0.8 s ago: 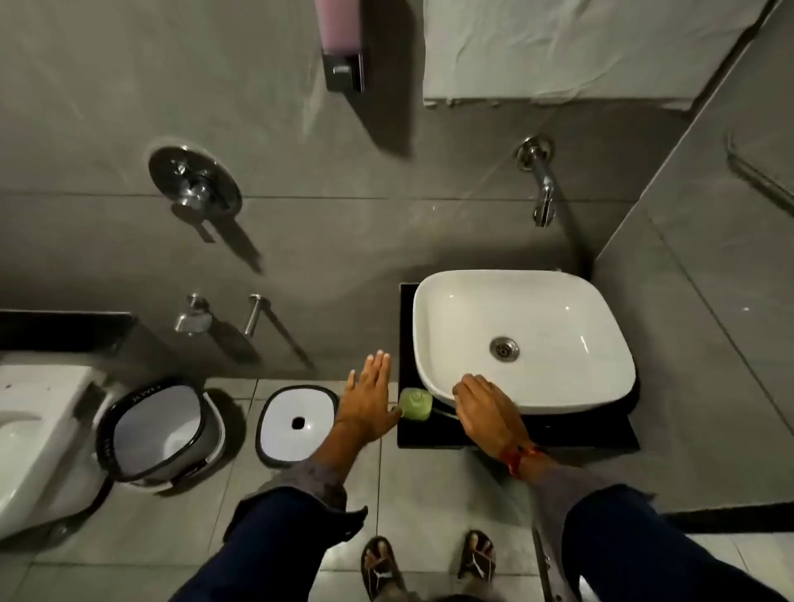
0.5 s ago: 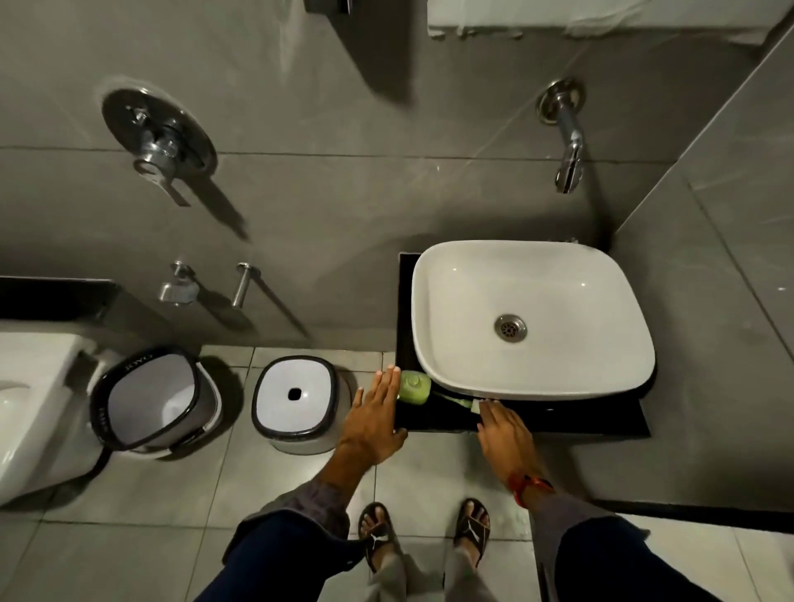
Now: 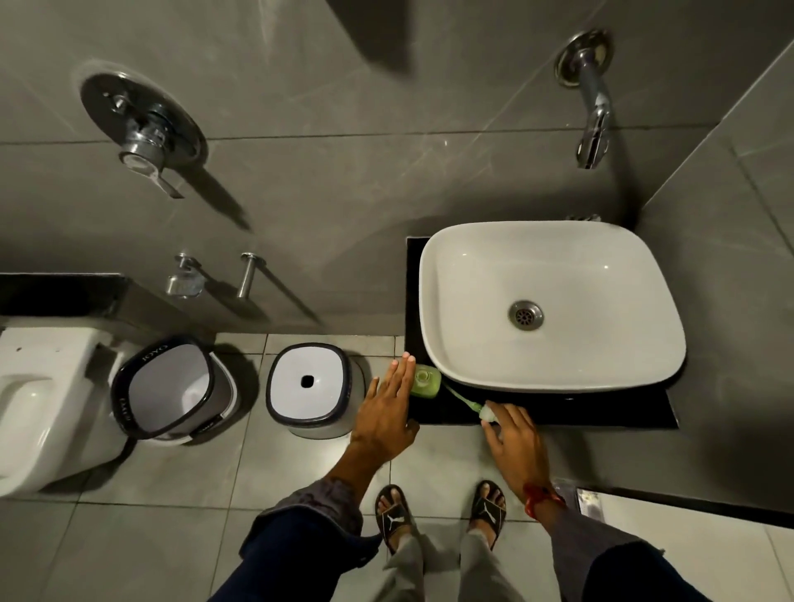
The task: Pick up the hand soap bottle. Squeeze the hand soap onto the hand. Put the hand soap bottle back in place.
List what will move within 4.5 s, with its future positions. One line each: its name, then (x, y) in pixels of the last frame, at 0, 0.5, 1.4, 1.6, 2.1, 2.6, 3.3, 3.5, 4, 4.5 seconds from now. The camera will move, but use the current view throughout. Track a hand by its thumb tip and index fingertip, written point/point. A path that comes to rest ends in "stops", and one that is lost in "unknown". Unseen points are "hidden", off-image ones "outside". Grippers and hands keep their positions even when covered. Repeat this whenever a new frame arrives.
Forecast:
soap pump top with green tube: (479, 408) (467, 400) (425, 381) (418, 377) (417, 375) (420, 373) (420, 375) (420, 375) (415, 379) (420, 382)
left hand: (416, 420)/(409, 358) (418, 422)/(405, 361) (412, 414)/(404, 367) (412, 414)/(403, 368) (410, 425)/(401, 372) (407, 429)/(403, 377) (402, 427)/(405, 375) (400, 426)/(403, 374) (402, 428)/(403, 377) (395, 428)/(404, 376)
right hand: (490, 430)/(490, 410) (469, 412)/(471, 394) (406, 373)/(433, 374) (413, 385)/(425, 371) (411, 379)/(421, 376) (407, 375)/(432, 384) (415, 382)/(427, 373) (412, 381)/(429, 374) (409, 380)/(413, 369) (447, 409)/(412, 386)

